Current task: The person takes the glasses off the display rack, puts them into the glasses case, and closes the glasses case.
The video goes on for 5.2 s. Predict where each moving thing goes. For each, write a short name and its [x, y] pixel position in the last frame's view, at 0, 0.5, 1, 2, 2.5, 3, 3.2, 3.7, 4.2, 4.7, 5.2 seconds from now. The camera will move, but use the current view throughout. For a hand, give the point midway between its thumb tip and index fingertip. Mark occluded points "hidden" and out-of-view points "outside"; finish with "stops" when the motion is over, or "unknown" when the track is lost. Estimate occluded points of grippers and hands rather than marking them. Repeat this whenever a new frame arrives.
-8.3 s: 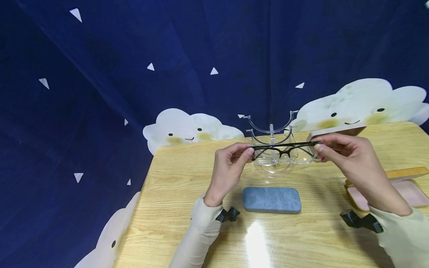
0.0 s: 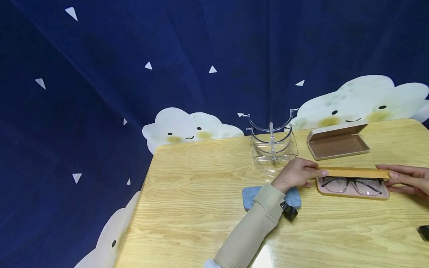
left hand: [325, 169] [325, 172] [326, 177] [326, 183] [326, 182] [322, 170] [317, 167] [284, 158] [255, 148] [252, 150] [254, 152]

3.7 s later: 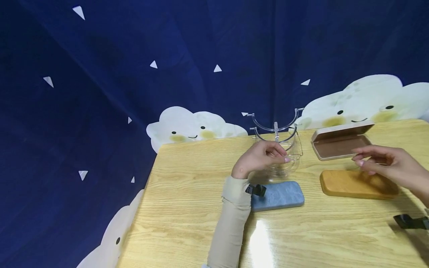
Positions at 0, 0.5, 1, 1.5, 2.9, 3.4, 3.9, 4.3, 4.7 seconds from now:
thin metal-framed glasses: [288, 157] [288, 157] [288, 157] [288, 157] [281, 153] [282, 152] [284, 149] [286, 149] [289, 147]
left hand: [289, 158] [259, 148] [256, 150] [258, 152] [262, 156] [263, 151] [262, 149] [262, 147] [262, 145]
right hand: [356, 158] [333, 153] [315, 152] [303, 152] [301, 153] [303, 148] [305, 146] [307, 144] [313, 143]

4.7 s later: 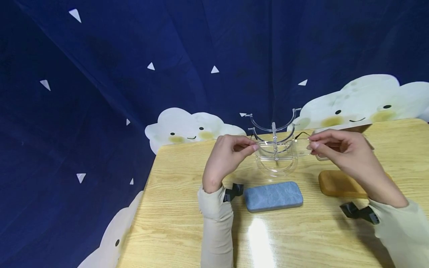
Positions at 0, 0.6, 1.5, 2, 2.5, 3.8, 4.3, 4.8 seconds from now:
thin metal-framed glasses: [284, 150] [284, 147] [290, 140] stops
left hand: [260, 146] [257, 142] [262, 137] [265, 135] stops
right hand: [311, 144] [313, 144] [323, 132] [327, 130] [325, 131] [325, 131] [323, 133] [322, 135]

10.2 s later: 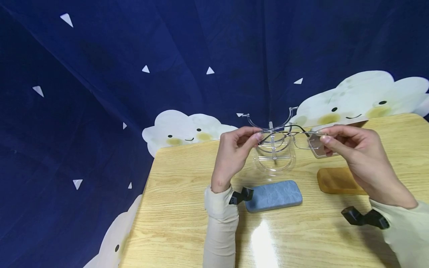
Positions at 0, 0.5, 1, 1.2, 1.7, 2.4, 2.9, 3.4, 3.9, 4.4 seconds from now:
thin metal-framed glasses: [291, 138] [291, 138] [291, 137] [291, 137] [292, 136] [296, 134] [300, 133] [304, 132] [311, 132] [320, 131]
left hand: [263, 134] [264, 134] [265, 135] [266, 135] [265, 134] [269, 132] [272, 133] [277, 134] [282, 134] [291, 136]
right hand: [321, 136] [321, 135] [321, 135] [321, 134] [321, 134] [326, 131] [331, 128] [336, 126] [343, 123] [348, 118]

